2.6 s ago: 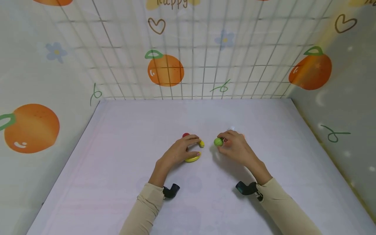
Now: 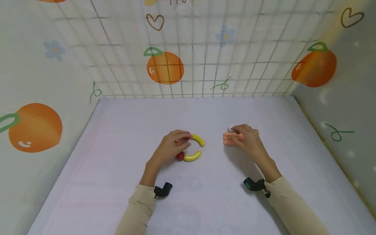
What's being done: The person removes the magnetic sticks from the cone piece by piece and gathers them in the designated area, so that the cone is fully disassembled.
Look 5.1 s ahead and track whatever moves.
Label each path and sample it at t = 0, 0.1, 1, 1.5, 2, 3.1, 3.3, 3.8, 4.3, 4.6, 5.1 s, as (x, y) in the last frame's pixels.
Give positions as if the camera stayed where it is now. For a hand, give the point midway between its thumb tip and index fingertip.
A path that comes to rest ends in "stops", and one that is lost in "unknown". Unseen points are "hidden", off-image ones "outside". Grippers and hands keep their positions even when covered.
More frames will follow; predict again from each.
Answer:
yellow curved stick: (193, 157) (193, 157) (192, 158) (193, 158) (203, 155) (233, 147) stops
red ball: (180, 156) (180, 156) (180, 154) (180, 154) (181, 153) (181, 153) (181, 153) (181, 153) (192, 153) stops
pink curved stick: hidden hidden (179, 141) (179, 141) (178, 140) (179, 140) (179, 139) (179, 140) (184, 141) (186, 147) (185, 149)
yellow curved stick: (199, 139) (199, 139) (199, 139) (199, 139) (196, 137) (197, 137) (197, 137) (197, 137) (199, 133) (199, 133) (195, 131)
left hand: (190, 141) (187, 143) (180, 155) (181, 155) (182, 154) (182, 155) (182, 155) (182, 154) (189, 152) (185, 147) (185, 150)
right hand: (230, 134) (225, 137) (192, 157) (192, 159) (204, 157) (233, 148) (234, 148) (234, 149) (230, 149) (221, 151) (205, 150)

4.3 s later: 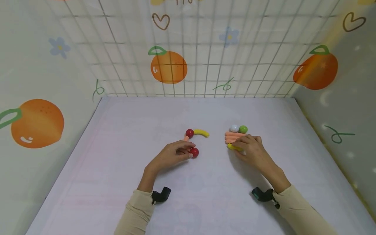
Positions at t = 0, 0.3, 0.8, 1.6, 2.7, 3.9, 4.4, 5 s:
red ball: (194, 152) (195, 152) (196, 152) (198, 151) (224, 129) (226, 126) stops
pink curved stick: (186, 140) (188, 146) stops
yellow curved stick: (201, 133) (202, 132) (198, 131) (195, 130) (195, 130) stops
left hand: (191, 151) (187, 146) (187, 149) (188, 149) (188, 149) (188, 149) (188, 149) (186, 140)
right hand: (232, 149) (223, 151) (207, 149) (196, 152) (222, 131) (224, 126) (224, 125) (205, 139)

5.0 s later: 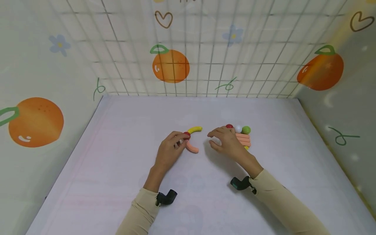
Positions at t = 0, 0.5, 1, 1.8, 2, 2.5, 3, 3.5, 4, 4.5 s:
pink curved stick: (191, 148) (190, 148) (191, 148) (196, 154) (204, 152) (217, 150) (228, 152) (233, 153) (236, 153) (236, 154)
right hand: (208, 140) (196, 146) (192, 149) (198, 155) (205, 154) (218, 152) (229, 154) (235, 154) stops

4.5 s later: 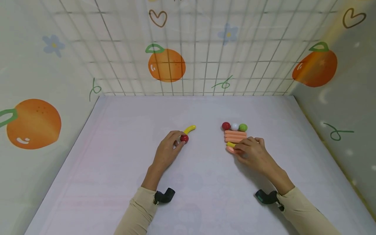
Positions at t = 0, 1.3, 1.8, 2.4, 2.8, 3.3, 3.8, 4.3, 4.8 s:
red ball: (184, 138) (189, 143) (192, 146) (192, 146) (190, 150) (208, 132) (218, 122) stops
yellow curved stick: (190, 129) (188, 133) (186, 136) stops
right hand: (234, 152) (221, 149) (198, 147) (191, 147) (189, 151) (207, 134) (216, 124) stops

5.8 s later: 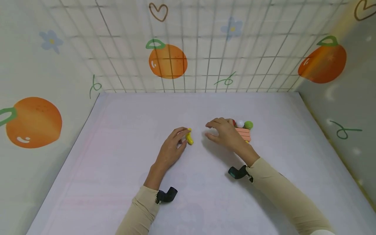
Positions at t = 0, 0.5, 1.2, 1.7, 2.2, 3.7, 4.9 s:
yellow curved stick: (189, 137) (189, 139) (193, 141) (203, 141) (213, 144) (233, 147) (241, 149)
left hand: (187, 137) (186, 137) (188, 139) (197, 140) (210, 143) (231, 146) (237, 148)
right hand: (204, 131) (191, 140) (197, 141) (207, 143) (218, 146) (237, 150) (246, 152)

